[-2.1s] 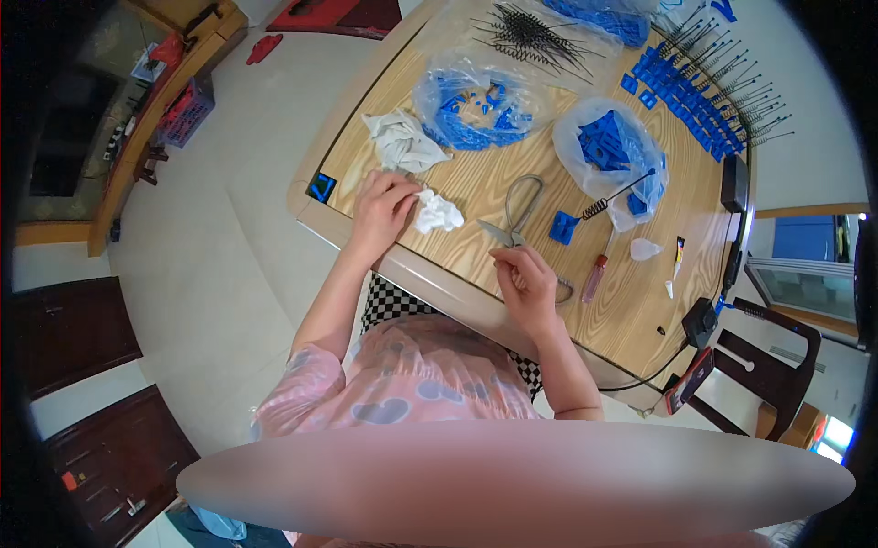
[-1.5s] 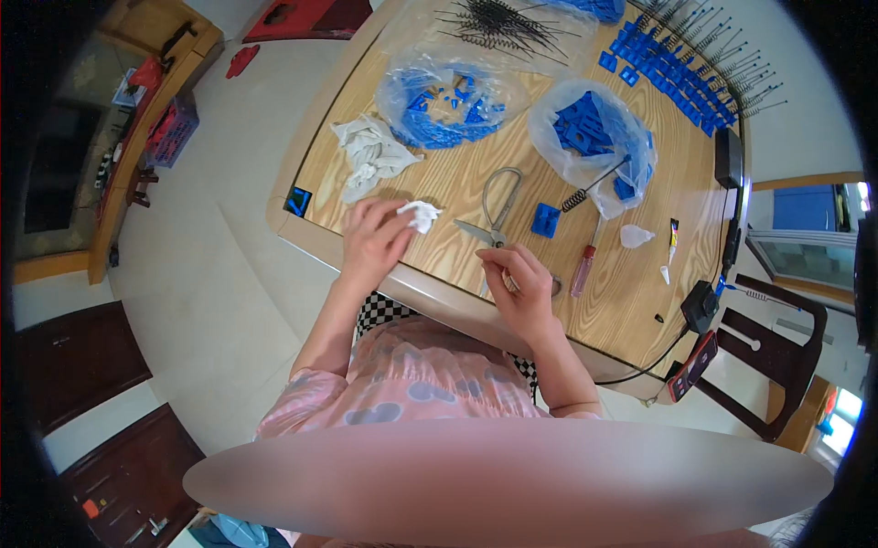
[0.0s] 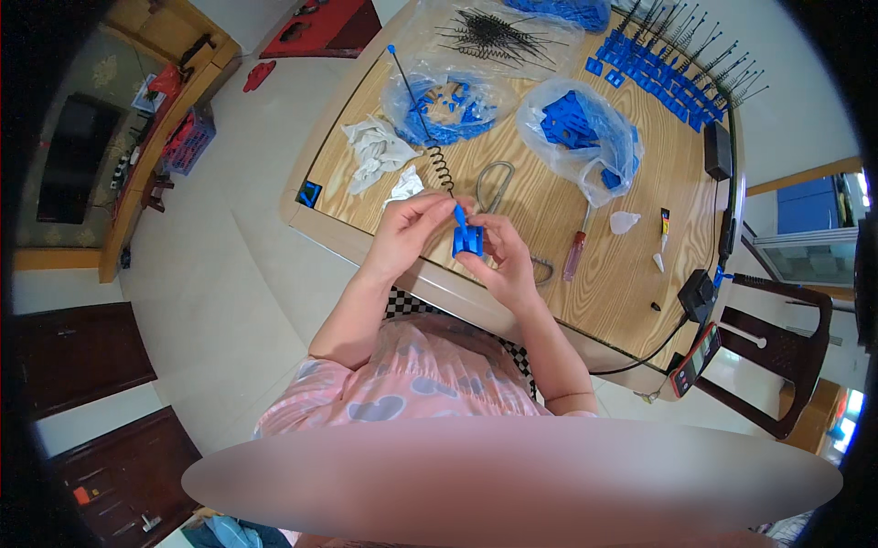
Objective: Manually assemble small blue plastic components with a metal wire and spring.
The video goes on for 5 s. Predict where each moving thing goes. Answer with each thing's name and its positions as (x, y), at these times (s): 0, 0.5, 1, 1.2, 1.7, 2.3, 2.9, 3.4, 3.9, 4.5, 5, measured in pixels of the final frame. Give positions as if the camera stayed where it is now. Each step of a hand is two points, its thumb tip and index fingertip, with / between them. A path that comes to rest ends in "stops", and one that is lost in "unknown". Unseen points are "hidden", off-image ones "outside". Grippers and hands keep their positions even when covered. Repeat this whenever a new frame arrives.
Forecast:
blue plastic clip with black spring wire: (465, 233) (488, 216) (479, 222) (473, 226) (469, 227) stops
left hand: (453, 211)/(464, 210) (404, 204)/(404, 190) (414, 201)/(413, 186) (448, 194)/(461, 191) (461, 213)/(470, 207) (456, 210)/(467, 208) (448, 204)/(461, 197) (448, 205)/(459, 197) (446, 204)/(460, 196) (454, 211)/(466, 198) (458, 218)/(462, 194)
right hand: (459, 257)/(474, 220) (480, 238)/(492, 213) (481, 239)/(480, 216) (479, 242)/(473, 221) (468, 247)/(471, 224) (458, 256)/(472, 224) (460, 254)/(485, 221) (457, 257)/(479, 226) (474, 246)/(468, 226) (498, 230)/(472, 221) (486, 236)/(468, 220)

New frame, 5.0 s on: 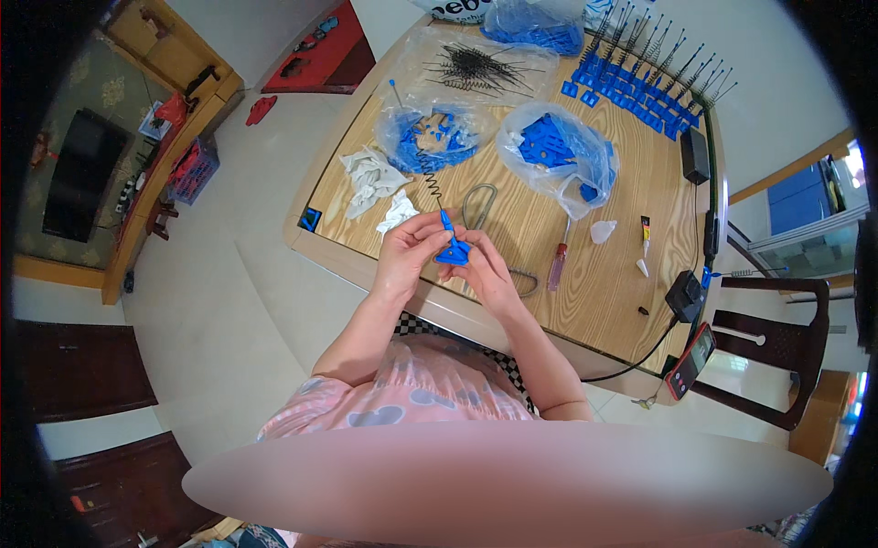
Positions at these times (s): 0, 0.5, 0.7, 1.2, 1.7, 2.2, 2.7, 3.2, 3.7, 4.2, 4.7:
right hand: (470, 248)/(454, 236) (476, 250)/(451, 238) (470, 254)/(449, 237) (479, 249)/(444, 237) (460, 260)/(443, 239) (458, 262)/(438, 244) (462, 259)/(439, 240) (453, 267)/(436, 242) (457, 263)/(438, 239) (469, 252)/(436, 242) (473, 249)/(437, 244)

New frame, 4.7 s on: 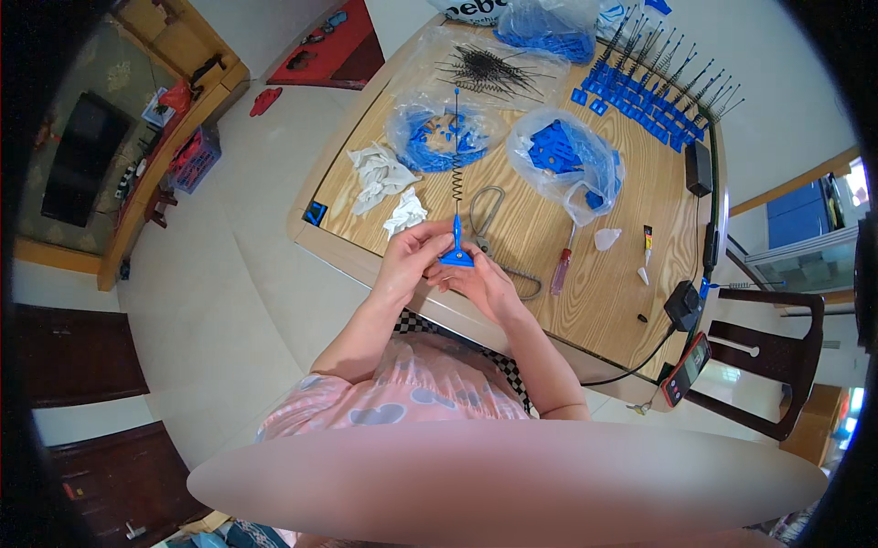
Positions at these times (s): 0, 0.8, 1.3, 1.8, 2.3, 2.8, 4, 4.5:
left hand: (446, 240)/(454, 227) (450, 247)/(459, 244) (446, 241)/(460, 246) (444, 239)/(457, 240) (451, 252)/(460, 244) (444, 231)/(449, 224) stops
right hand: (481, 252)/(445, 245) (463, 266)/(453, 252) (458, 270)/(449, 253) (452, 279)/(450, 255) (447, 281)/(458, 254) (444, 283)/(456, 256) (466, 262)/(453, 250) (454, 273)/(454, 251)

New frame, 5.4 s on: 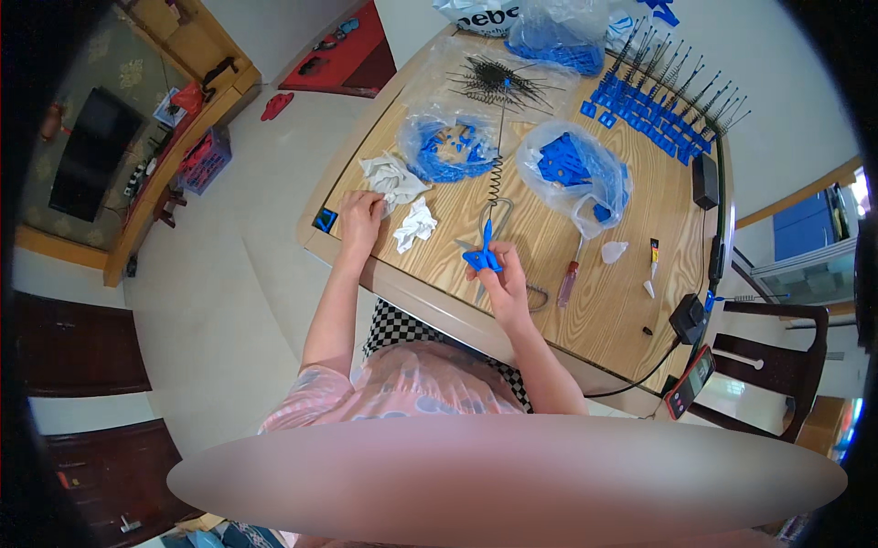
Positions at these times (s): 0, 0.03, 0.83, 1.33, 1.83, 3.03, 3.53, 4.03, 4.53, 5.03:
blue plastic clip with black spring wire: (484, 251) (485, 251) (485, 249) (485, 252) (484, 250) (481, 252) (484, 250) (484, 249) (478, 249) (423, 220)
small crumpled white tissue: (414, 225) (414, 225) (414, 225) (414, 225) (408, 238) (406, 232) (412, 228) (404, 220) (406, 221) (399, 234)
large crumpled off-white wipe: (392, 179) (393, 179) (379, 197) (391, 167) (368, 192) stops
left hand: (382, 202)/(380, 197) (382, 202)/(380, 197) (374, 207)/(377, 196) (384, 181)/(388, 173) (409, 249)/(411, 233) (406, 240)/(404, 234) (412, 237)/(413, 231) (405, 234)/(404, 229) (409, 242)/(410, 230) (393, 163)/(422, 168)
right hand: (479, 270)/(485, 250) (479, 270)/(485, 250) (478, 269)/(484, 249) (481, 270)/(486, 249) (479, 270)/(484, 248) (474, 271)/(482, 251) (479, 268)/(484, 249) (479, 268)/(485, 248) (470, 268)/(479, 248) (415, 244)/(426, 215)

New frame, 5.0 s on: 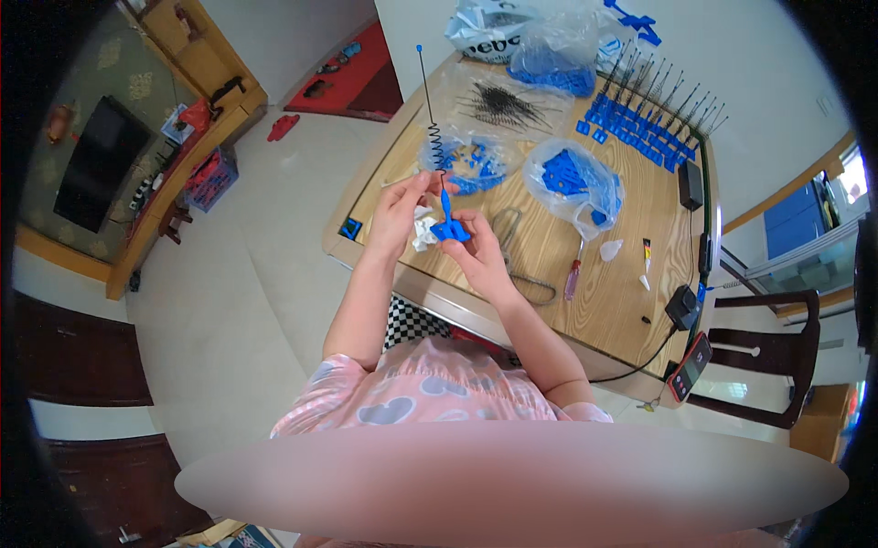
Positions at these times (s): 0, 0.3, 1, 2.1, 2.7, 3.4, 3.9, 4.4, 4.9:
blue plastic clip with black spring wire: (449, 223) (445, 184) (471, 155) (474, 169) (479, 195) (495, 208) (486, 206) stops
left hand: (425, 174)/(447, 180) (431, 142)/(447, 147) (461, 111)/(472, 120) (471, 130)/(479, 136) (478, 170)/(485, 165) (499, 178)/(504, 177) (496, 170)/(496, 172) (497, 162)/(495, 168) (494, 159)/(497, 164)
right hand: (442, 245)/(450, 220) (438, 205)/(448, 180) (468, 174)/(473, 154) (464, 193)/(478, 162) (478, 221)/(497, 189) (500, 209)/(508, 196) (490, 197)/(497, 192) (502, 180)/(495, 184) (500, 177)/(493, 182)

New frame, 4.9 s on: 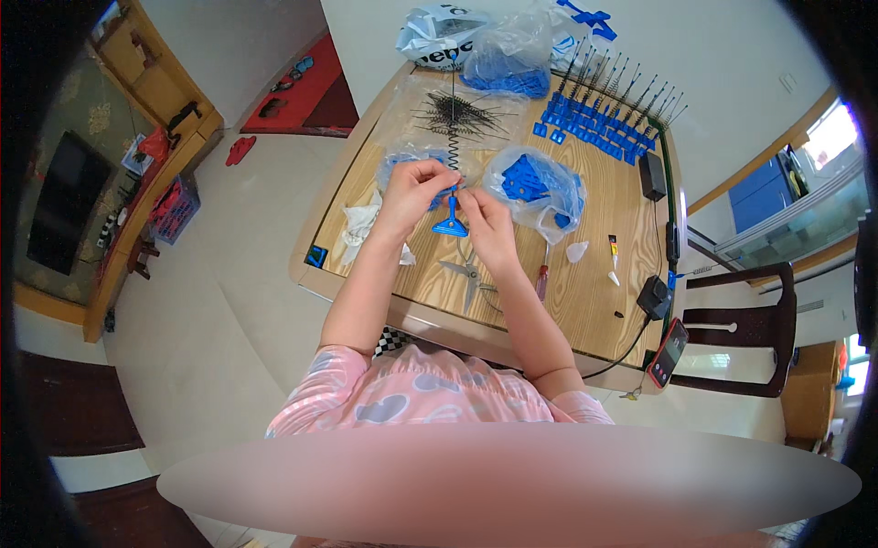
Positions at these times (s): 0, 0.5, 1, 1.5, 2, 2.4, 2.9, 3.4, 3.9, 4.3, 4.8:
blue plastic clip with black spring wire: (451, 219) (453, 215) (442, 209) (433, 213) (431, 215) (433, 218) stops
small white glue bottle: (576, 252) (576, 252) (577, 249) (533, 205) (479, 190) stops
left hand: (454, 177)/(457, 182) (454, 181)/(458, 182) (440, 186)/(446, 179) (434, 187)/(440, 180) (434, 188)/(439, 179) (439, 189)/(444, 181) (442, 190)/(445, 182) (444, 191)/(447, 184) (445, 190)/(448, 183) (443, 186)/(450, 177) (447, 185)/(454, 178)
right hand: (461, 195)/(455, 199) (473, 216)/(483, 197) (574, 257)/(593, 244) (534, 214)/(541, 197) (498, 197)/(497, 177) stops

